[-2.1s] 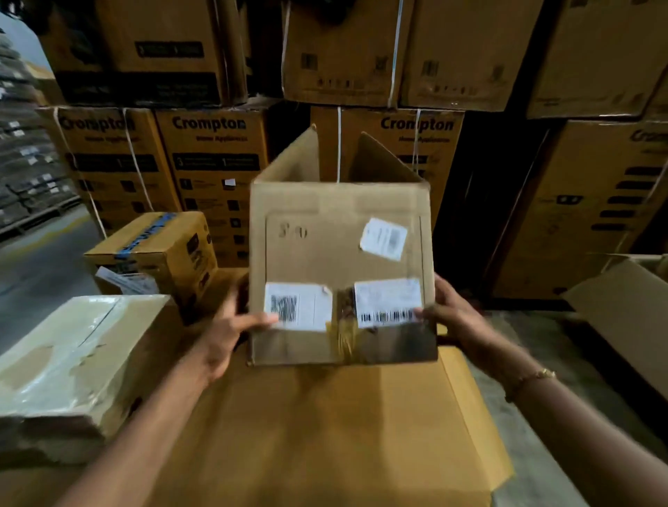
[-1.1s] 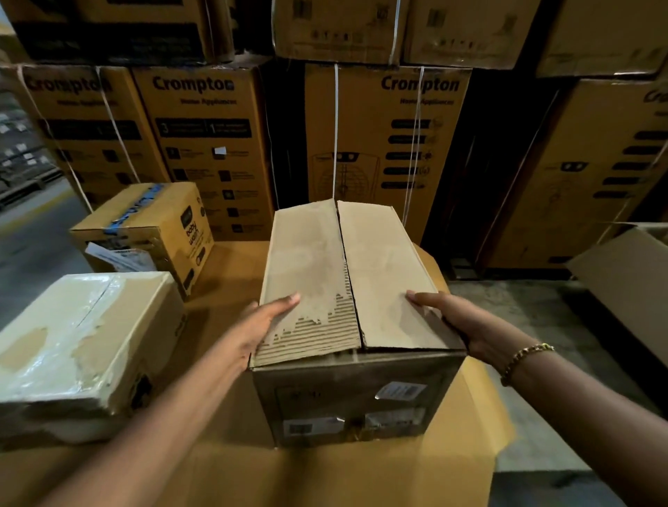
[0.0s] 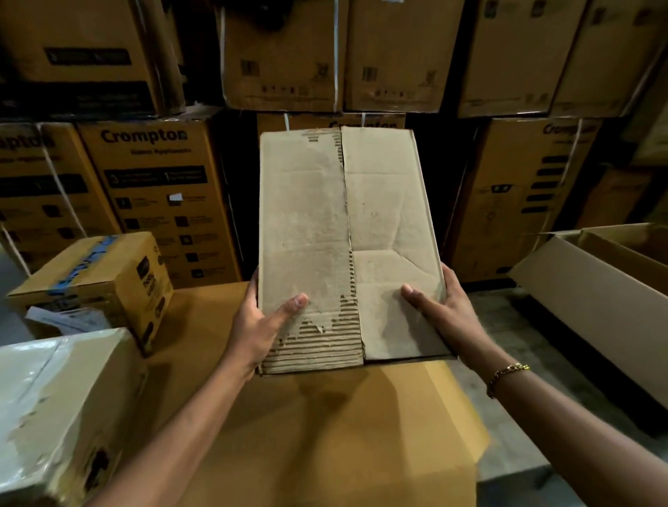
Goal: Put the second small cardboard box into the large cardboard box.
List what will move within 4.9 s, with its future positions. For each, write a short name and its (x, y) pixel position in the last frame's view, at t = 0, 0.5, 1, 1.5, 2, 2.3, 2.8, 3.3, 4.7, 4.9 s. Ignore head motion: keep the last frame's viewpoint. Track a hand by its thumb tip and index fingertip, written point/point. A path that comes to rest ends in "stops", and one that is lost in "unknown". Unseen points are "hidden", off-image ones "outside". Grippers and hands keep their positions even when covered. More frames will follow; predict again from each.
brown cardboard box with torn flap and labels: (350, 251) (569, 220) outside outside outside outside outside outside outside outside
left hand: (309, 299)/(277, 271) (513, 263)/(486, 227) outside outside outside outside outside outside outside outside
right hand: (404, 290)/(425, 261) (638, 265)/(656, 235) outside outside outside outside outside outside outside outside

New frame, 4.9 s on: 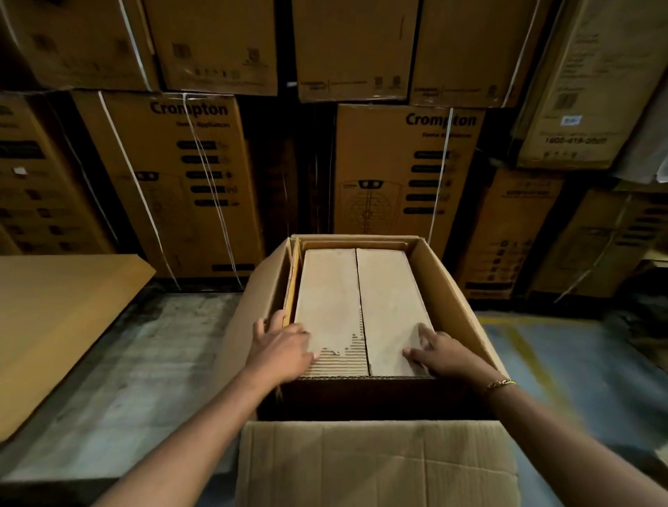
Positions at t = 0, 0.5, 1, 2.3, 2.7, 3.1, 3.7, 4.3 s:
brown cardboard box with torn flap and labels: (361, 314) (358, 305) (348, 304) (364, 314) (370, 328) (368, 349) (367, 337) (363, 317)
left hand: (320, 350)/(311, 340) (376, 350)/(343, 305) (258, 299)/(258, 279) (286, 331)/(297, 316) (349, 371)/(334, 368) (365, 385)/(334, 388) (368, 387)/(334, 393) (348, 277)/(331, 248)
right hand: (402, 348)/(421, 325) (363, 328)/(387, 302) (372, 321)/(381, 298) (391, 324)/(409, 334) (409, 380)/(423, 391) (389, 377)/(419, 392) (378, 375)/(410, 393) (373, 274)/(386, 247)

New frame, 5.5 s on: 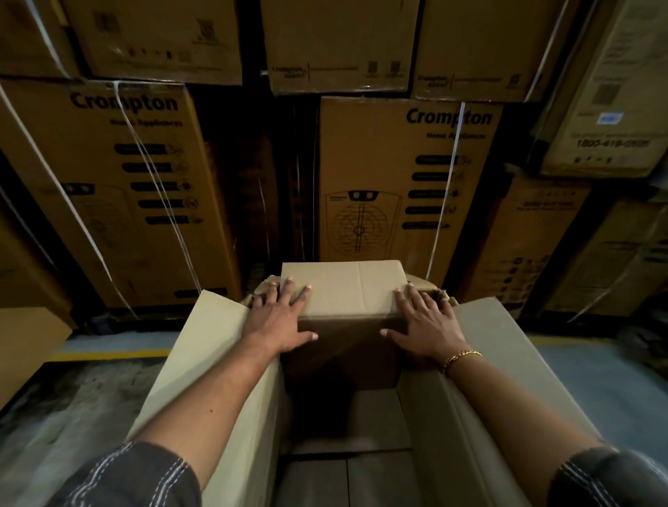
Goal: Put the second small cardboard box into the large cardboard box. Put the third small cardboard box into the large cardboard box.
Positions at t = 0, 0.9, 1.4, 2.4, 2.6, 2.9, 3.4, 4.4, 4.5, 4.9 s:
brown cardboard box with torn flap and labels: (350, 392) outside outside outside stops
left hand: (318, 334)/(307, 283) outside/(180, 479) outside/(174, 499) unknown
right hand: (382, 329)/(399, 286) outside/(544, 454) outside/(550, 459) unknown

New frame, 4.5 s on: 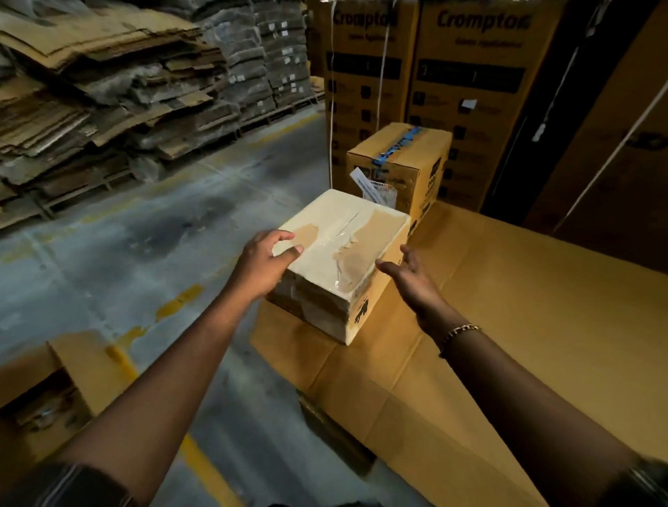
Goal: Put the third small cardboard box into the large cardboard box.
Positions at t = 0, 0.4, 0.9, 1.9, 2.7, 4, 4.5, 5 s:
white taped cardboard box: (336, 261) (332, 258) (360, 262) outside outside outside outside hidden
left hand: (298, 249)/(294, 238) (292, 225)/(278, 210) (316, 241)/(316, 245) outside outside outside outside unknown
right hand: (379, 258)/(402, 242) (361, 258)/(392, 251) (365, 267)/(362, 283) outside unknown

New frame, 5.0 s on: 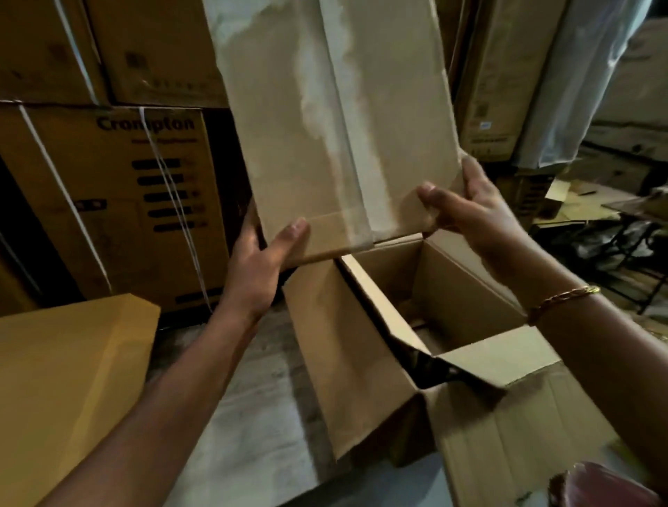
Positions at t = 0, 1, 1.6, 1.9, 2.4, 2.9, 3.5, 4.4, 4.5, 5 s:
white taped cardboard box: (339, 125) (443, 272) (433, 311) (427, 314) (438, 309) (442, 296) (436, 301) (455, 294) (455, 295) (451, 299)
left hand: (304, 218)/(277, 195) (429, 293)/(409, 286) (438, 323)/(406, 309) (439, 337)/(401, 316) (445, 324)/(408, 298) (400, 295)/(388, 281) (404, 305)/(395, 296) (440, 321)/(414, 306) stops
right hand: (422, 188)/(437, 149) (470, 268)/(477, 269) (442, 315)/(438, 297) (428, 320)/(433, 299) (465, 288)/(460, 274) (476, 274)/(462, 258) (457, 310)/(449, 306) (486, 320)/(482, 323) (484, 311)/(480, 312) (462, 289)/(454, 285)

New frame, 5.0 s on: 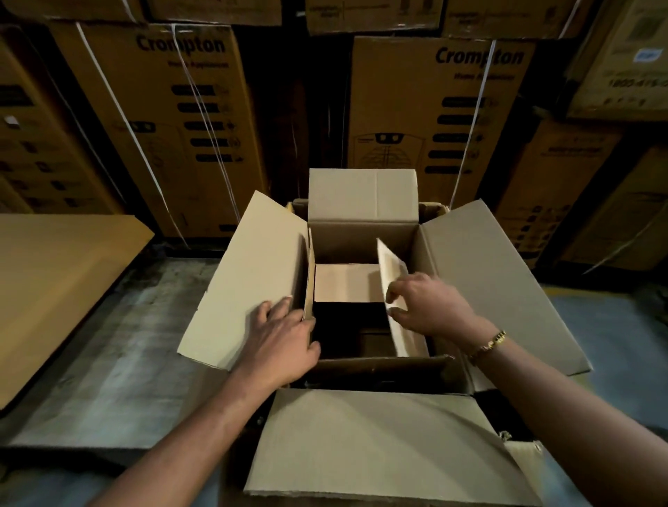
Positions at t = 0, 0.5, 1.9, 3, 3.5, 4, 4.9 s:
white taped cardboard box: (365, 319) (356, 316) (366, 305) (367, 302) (367, 303) (367, 303) hidden
left hand: (320, 339)/(316, 316) (315, 344)/(308, 310) (318, 289)/(314, 244) (324, 275)/(321, 238) (339, 278)/(325, 239) (335, 265)/(319, 229) outside
right hand: (388, 310)/(386, 300) (354, 321)/(364, 312) (389, 226)/(397, 226) (416, 254)/(414, 251) (411, 254)/(419, 248) (410, 253)/(426, 222) (61, 205)/(98, 155)

